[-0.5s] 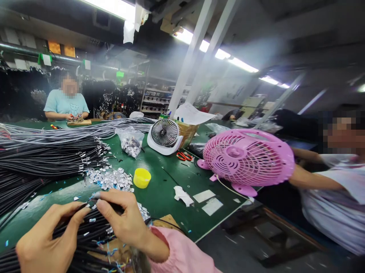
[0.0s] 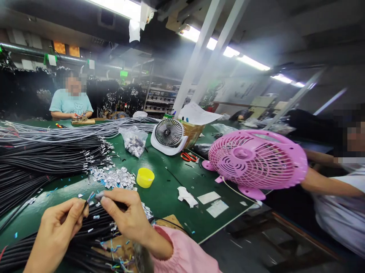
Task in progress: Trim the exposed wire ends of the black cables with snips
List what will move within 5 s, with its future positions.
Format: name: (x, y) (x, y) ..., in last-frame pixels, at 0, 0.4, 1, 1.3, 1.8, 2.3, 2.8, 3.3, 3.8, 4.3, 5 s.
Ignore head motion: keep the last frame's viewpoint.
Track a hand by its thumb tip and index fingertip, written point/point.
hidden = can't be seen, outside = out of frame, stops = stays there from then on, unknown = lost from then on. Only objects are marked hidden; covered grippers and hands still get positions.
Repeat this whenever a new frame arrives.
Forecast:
black thread snips: (119, 205) (118, 207) (114, 205) (119, 189) (117, 196) (119, 208) (121, 200) (122, 199) (121, 199) (123, 200) (125, 206)
black cable with exposed wires: (84, 206) (93, 204) (92, 205) (95, 207) (89, 202) (91, 202) (92, 202) (95, 206) (95, 207) (94, 207) (93, 201)
left hand: (89, 200)/(80, 224) (96, 204)/(98, 210) (94, 200)/(92, 223) (100, 205)/(94, 221) (97, 203)/(91, 216) (100, 204)/(95, 210) (102, 203)/(94, 212) (100, 207)/(94, 215) (97, 209)/(96, 215) (96, 208)/(97, 216) (98, 203)/(94, 207)
right hand: (101, 199)/(98, 209) (99, 203)/(99, 210) (93, 201)/(106, 212) (98, 192)/(111, 207) (97, 195)/(107, 207) (97, 205)/(99, 210) (99, 198)/(99, 207) (102, 199)/(104, 209) (103, 201)/(98, 203) (104, 197)/(94, 195) (106, 201)/(102, 205)

